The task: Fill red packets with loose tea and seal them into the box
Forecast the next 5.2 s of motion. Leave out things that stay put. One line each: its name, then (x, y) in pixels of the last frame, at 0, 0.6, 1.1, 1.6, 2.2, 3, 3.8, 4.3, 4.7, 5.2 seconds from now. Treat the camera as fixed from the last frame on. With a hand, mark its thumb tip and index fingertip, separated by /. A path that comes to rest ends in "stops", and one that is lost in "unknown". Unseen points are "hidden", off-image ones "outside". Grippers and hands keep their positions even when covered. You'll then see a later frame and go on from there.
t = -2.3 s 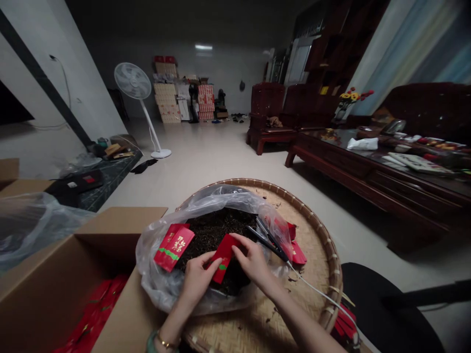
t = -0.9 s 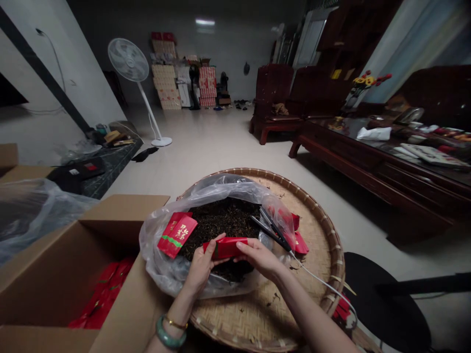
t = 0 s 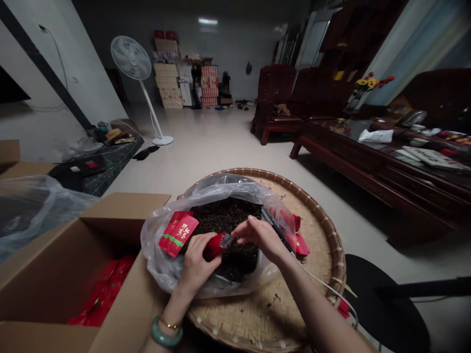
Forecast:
red tea packet with green stripe: (215, 245) (203, 237) (204, 236) (207, 234) (208, 235) (213, 237) (222, 240) (228, 240) (229, 238) (229, 242)
left hand: (215, 251)/(217, 235) (206, 242)/(200, 229) (207, 241)/(202, 228) (209, 240)/(204, 227) (210, 241)/(205, 228) (215, 242)/(210, 230) (223, 245)/(223, 229) (229, 246)/(233, 227) (229, 241)/(231, 236) (227, 240)/(233, 238)
right hand: (246, 217)/(232, 233) (217, 238)/(212, 216) (220, 233)/(214, 223) (237, 221)/(234, 213) (227, 236)/(225, 229) (248, 214)/(249, 215) (256, 207)/(252, 206) (249, 208)/(247, 210) (250, 206)/(249, 206) (243, 203)/(239, 204)

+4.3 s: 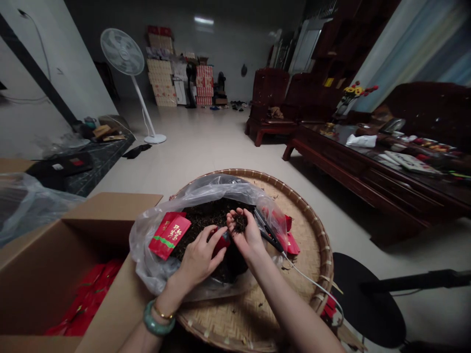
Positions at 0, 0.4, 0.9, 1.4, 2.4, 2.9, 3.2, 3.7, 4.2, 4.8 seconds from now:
left hand: (222, 247)/(227, 228) (222, 242)/(224, 237) (220, 241)/(226, 239) (222, 240)/(226, 239) (219, 241)/(224, 240) (218, 242)/(224, 241) (214, 239)/(219, 238) (206, 240)/(214, 241) (212, 240)/(219, 240) (212, 241)/(219, 240)
right hand: (242, 209)/(241, 211) (243, 207)/(243, 207) (237, 204)/(232, 205) (236, 203)/(223, 209) (225, 234)/(218, 218) (223, 228)/(218, 221) (231, 224)/(222, 220) (229, 233)/(224, 232) (224, 231)/(215, 229) (223, 233)/(215, 221)

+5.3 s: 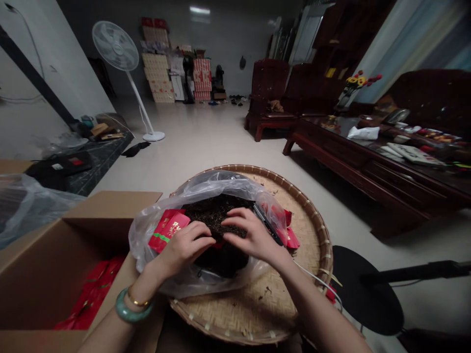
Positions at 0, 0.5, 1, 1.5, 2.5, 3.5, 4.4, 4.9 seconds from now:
red tea packet with green stripe: (217, 243) (219, 235) (219, 247) (224, 246) (227, 251) stops
black corded heat sealer: (268, 225) (268, 225) (268, 225) (268, 225) (268, 225) (268, 225) (261, 219) (253, 230)
left hand: (208, 242)/(215, 242) (217, 250)/(219, 233) (223, 250)/(227, 244) (225, 252)/(225, 242) (229, 234)/(228, 238) (236, 253)/(233, 242) (235, 247)/(233, 241) (235, 248)/(232, 244)
right hand: (226, 235)/(222, 225) (233, 228)/(234, 232) (228, 253)/(218, 242) (230, 248)/(228, 250) (228, 235)/(234, 241) (228, 237)/(234, 240) (257, 226)/(258, 214) (256, 242)/(248, 225)

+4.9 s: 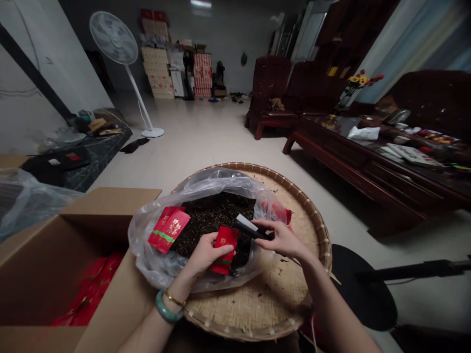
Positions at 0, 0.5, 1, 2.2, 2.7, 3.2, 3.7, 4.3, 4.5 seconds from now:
red tea packet with green stripe: (224, 249) (227, 256) (227, 252) (227, 253) (227, 249) (226, 246) (226, 261) (260, 214) (133, 243)
black corded heat sealer: (255, 229) (239, 234) (250, 221) (241, 230) (244, 228) (259, 217) (266, 227) stops
left hand: (235, 248)/(233, 243) (238, 255)/(233, 250) (238, 256)/(234, 250) (236, 254)/(232, 250) (236, 248)/(233, 244) (234, 249)/(231, 240) (232, 235)/(231, 240) (214, 230)/(217, 223) (201, 226)/(203, 217)
right hand: (256, 241)/(249, 224) (243, 243)/(233, 236) (247, 229)/(249, 233) (236, 230)/(239, 232) (238, 230)/(242, 232) (256, 217)/(262, 215) (232, 238)/(232, 245) (256, 214)/(255, 214) (212, 230)/(212, 201)

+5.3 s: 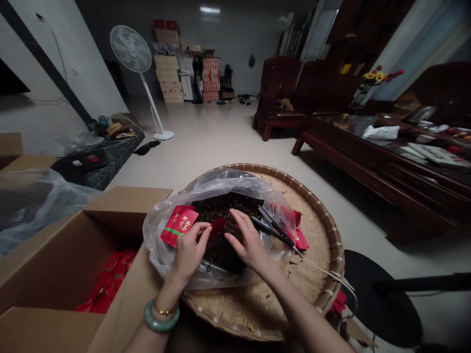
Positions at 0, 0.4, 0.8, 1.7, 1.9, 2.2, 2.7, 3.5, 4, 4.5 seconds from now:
red tea packet with green stripe: (216, 230) (229, 249) (230, 234) (231, 241) (230, 238) (232, 239) (216, 232) (207, 226) stops
left hand: (208, 229)/(210, 227) (225, 234)/(225, 234) (228, 238)/(228, 234) (215, 231)/(226, 229) (219, 234)/(217, 219) (228, 248)/(234, 229) (218, 238)/(215, 223) (212, 232)/(205, 219) stops
right hand: (230, 234)/(229, 212) (238, 234)/(232, 219) (245, 230)/(239, 229) (241, 239)/(229, 240) (242, 236)/(228, 238) (233, 237)/(221, 240) (239, 248)/(236, 223) (233, 230)/(232, 223) (224, 241)/(219, 225) (226, 226)/(223, 219)

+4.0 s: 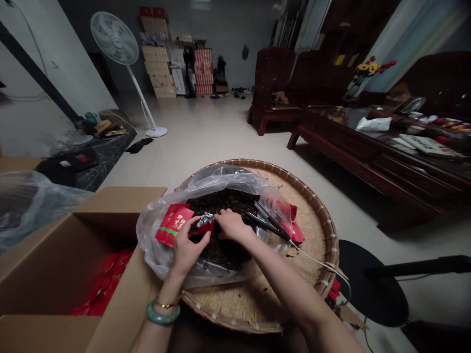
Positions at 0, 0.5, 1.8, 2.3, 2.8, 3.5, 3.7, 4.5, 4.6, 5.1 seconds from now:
red tea packet with green stripe: (204, 225) (202, 225) (219, 230) (225, 228) stops
left hand: (207, 230)/(201, 218) (206, 230)/(200, 218) (220, 236)/(217, 222) (227, 235)/(223, 220) (227, 236)/(222, 220) (227, 236)/(224, 221) stops
right hand: (220, 238)/(215, 222) (222, 223)/(219, 216) (251, 207)/(247, 203) (255, 199)/(242, 199) (250, 203)/(228, 203) (232, 225)/(224, 213) (233, 227)/(226, 216) (236, 228)/(226, 224) (236, 228)/(228, 226) (238, 226)/(228, 222)

